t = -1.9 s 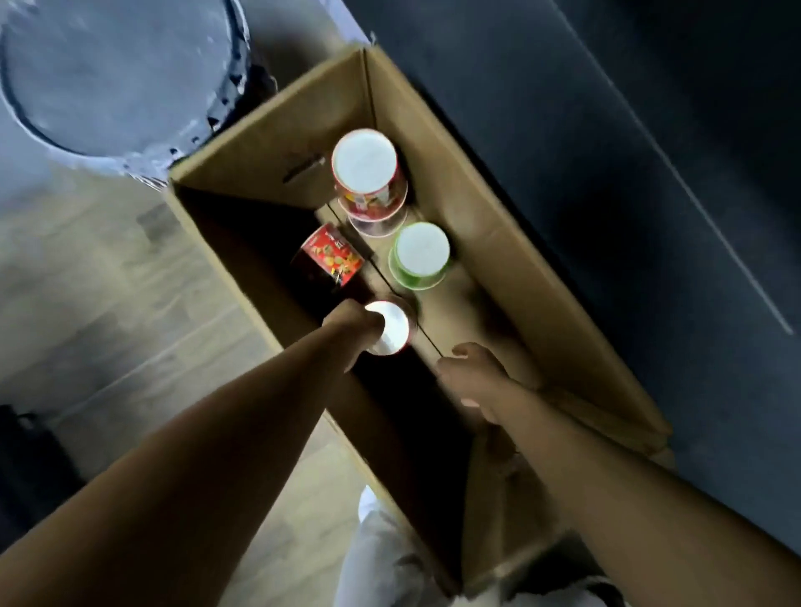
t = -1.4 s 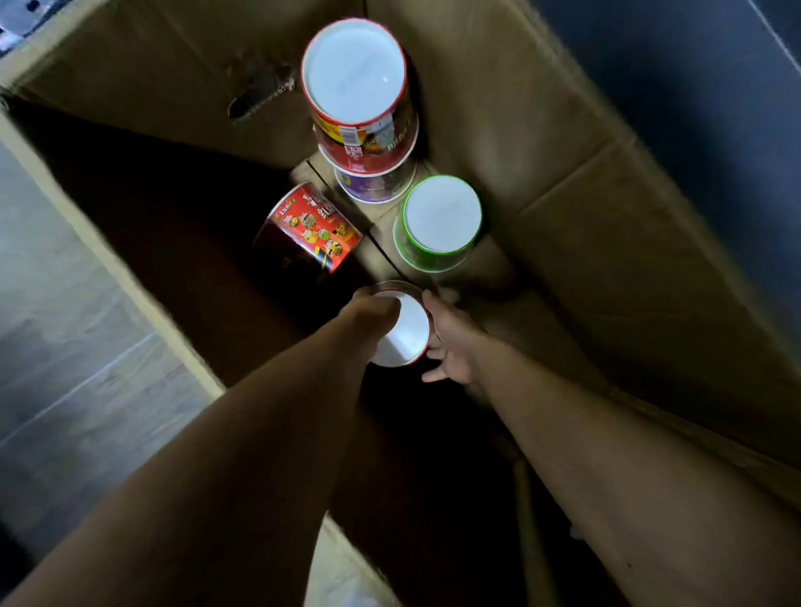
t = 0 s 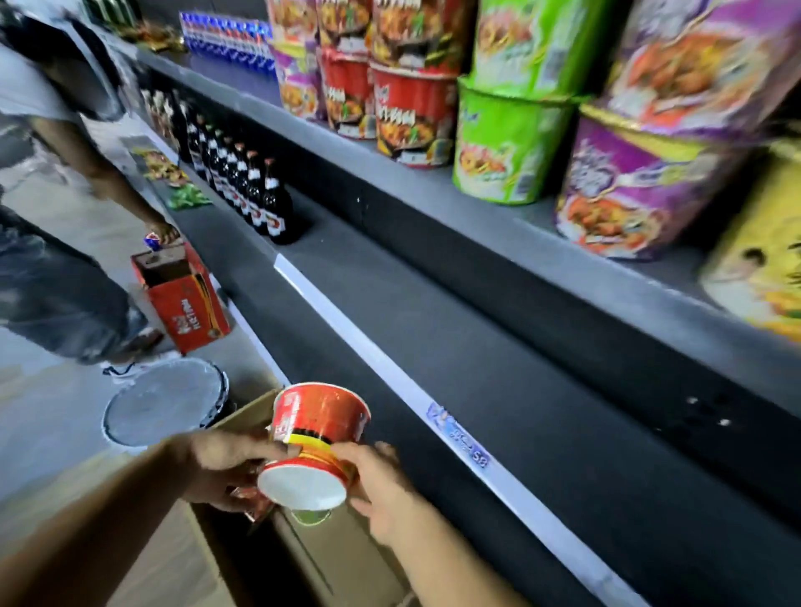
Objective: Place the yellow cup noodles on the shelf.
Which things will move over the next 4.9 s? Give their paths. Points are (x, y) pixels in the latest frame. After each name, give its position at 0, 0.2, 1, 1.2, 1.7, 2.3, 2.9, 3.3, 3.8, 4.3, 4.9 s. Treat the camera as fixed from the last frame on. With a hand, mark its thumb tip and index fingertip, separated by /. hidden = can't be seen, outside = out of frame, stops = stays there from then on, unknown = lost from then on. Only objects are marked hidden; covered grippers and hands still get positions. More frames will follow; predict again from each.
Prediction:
red cup noodles: (313, 444) (357, 411) (694, 166) outside hidden hidden hidden hidden hidden hidden hidden
right hand: (329, 453)/(354, 455) (379, 419)/(391, 421) outside unknown

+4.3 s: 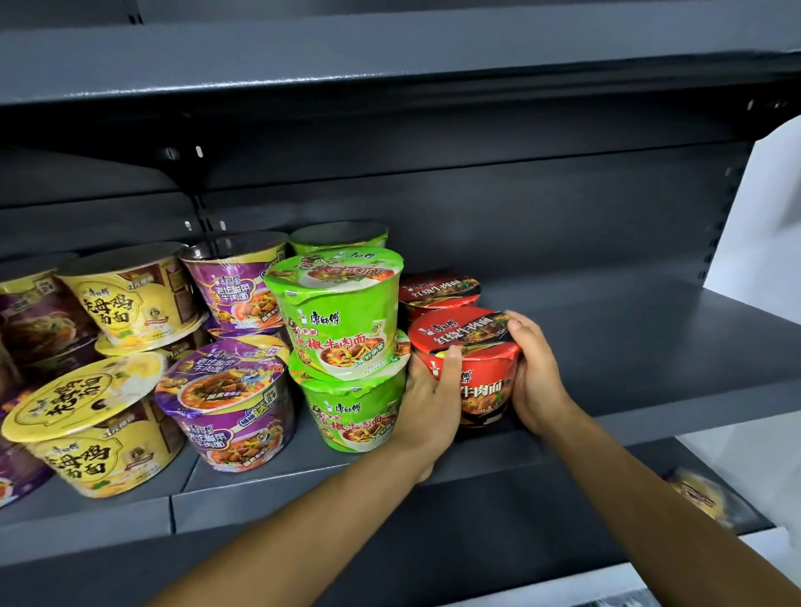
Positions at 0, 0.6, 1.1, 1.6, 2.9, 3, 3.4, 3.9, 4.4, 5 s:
left hand: (458, 340)/(429, 331) (436, 338)/(440, 359) (429, 344)/(435, 369) (421, 347)/(424, 370) unknown
right hand: (501, 322)/(497, 317) (500, 322)/(493, 320) (499, 321)/(495, 320) (540, 309)/(526, 318) outside outside outside outside outside outside

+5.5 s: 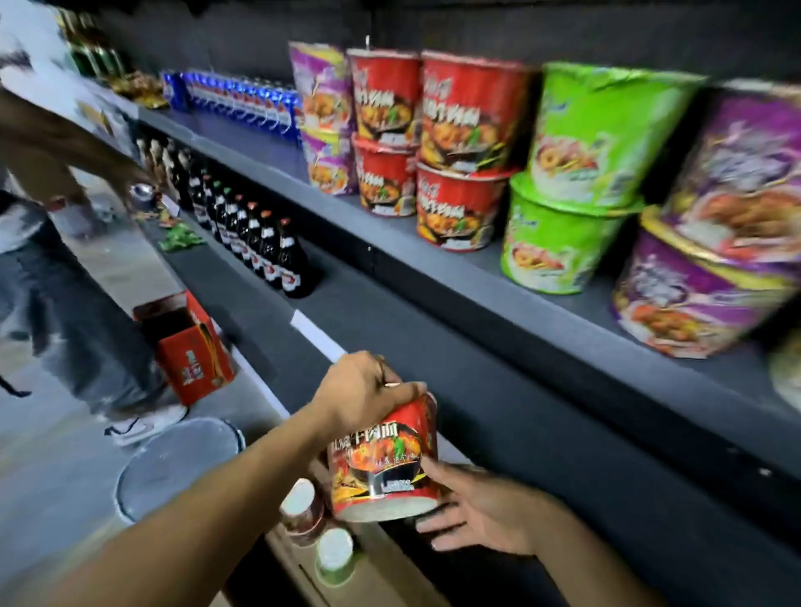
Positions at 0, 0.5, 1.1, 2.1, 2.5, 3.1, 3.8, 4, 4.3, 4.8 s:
red cup noodles: (384, 457) outside hidden hidden hidden hidden hidden hidden hidden hidden
left hand: (427, 378)/(387, 410) outside unknown

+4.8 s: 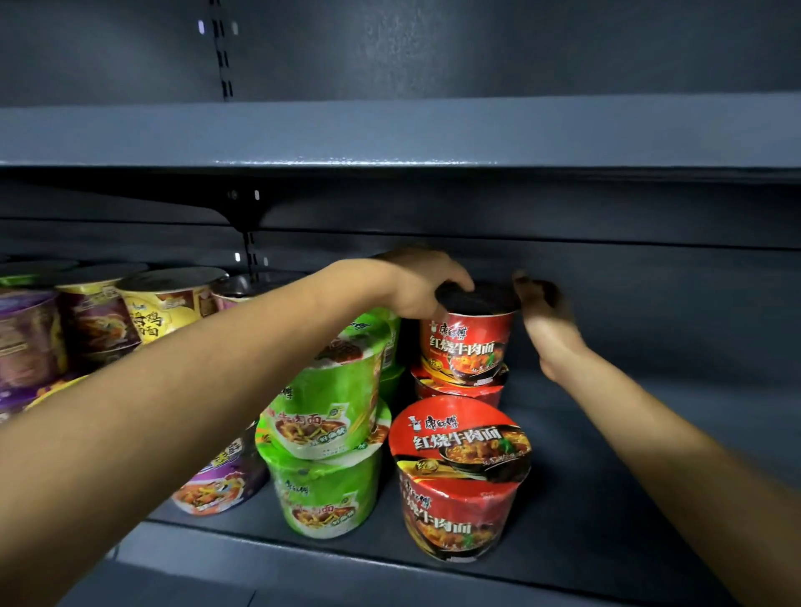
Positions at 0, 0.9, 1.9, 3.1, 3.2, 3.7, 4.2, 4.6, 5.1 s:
red cup noodles: (466, 334) hidden hidden hidden hidden hidden hidden hidden (435, 308)
left hand: (452, 311)/(474, 279) outside outside outside outside outside outside outside outside
right hand: (517, 270)/(511, 282) outside outside outside outside outside outside outside outside

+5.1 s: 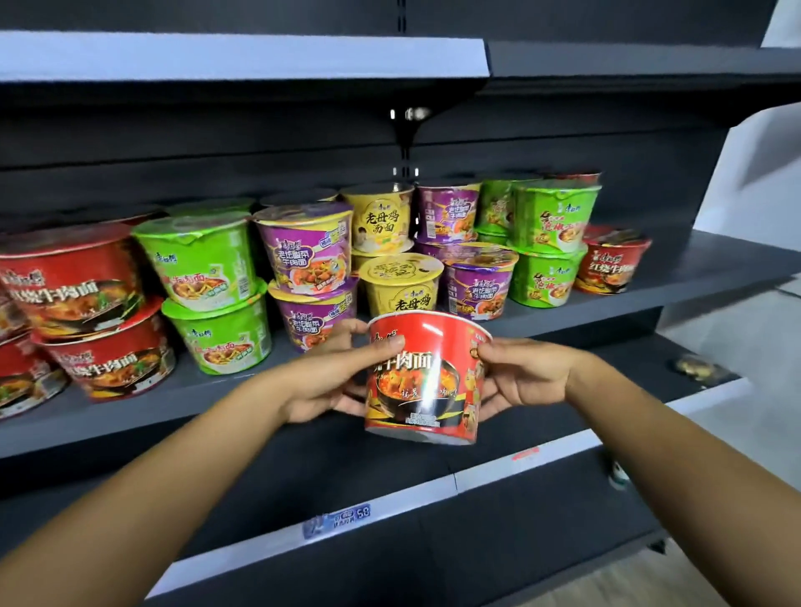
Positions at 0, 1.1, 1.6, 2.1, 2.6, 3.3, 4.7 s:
red cup noodles: (425, 378) (685, 183) (666, 183) (645, 195) (642, 199) (630, 200) (640, 197)
left hand: (409, 341)/(384, 334) (697, 137)/(660, 150) (685, 160)/(646, 152) (665, 176)/(622, 170) (661, 189)/(616, 174) (638, 193)/(613, 172) (631, 198)/(612, 172)
right hand: (478, 361)/(441, 358) (725, 148)/(653, 162) (708, 130)/(634, 161) (655, 155)/(610, 175) (645, 158)/(609, 178) (631, 164)/(602, 178) (648, 155)/(613, 174)

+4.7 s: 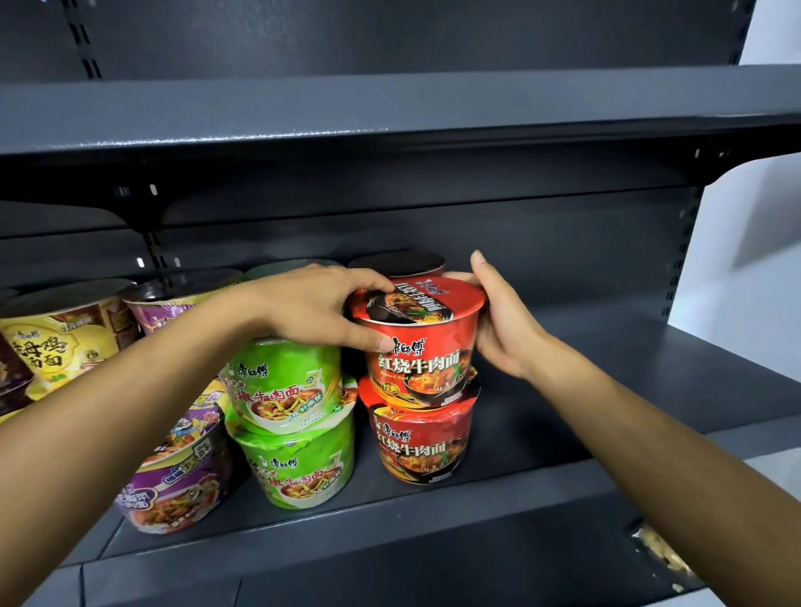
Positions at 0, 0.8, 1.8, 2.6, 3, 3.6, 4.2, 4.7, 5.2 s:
left hand: (394, 344)/(402, 283) (352, 292)/(350, 288) outside outside outside outside outside outside outside
right hand: (469, 255)/(425, 281) (417, 221)/(400, 222) unknown

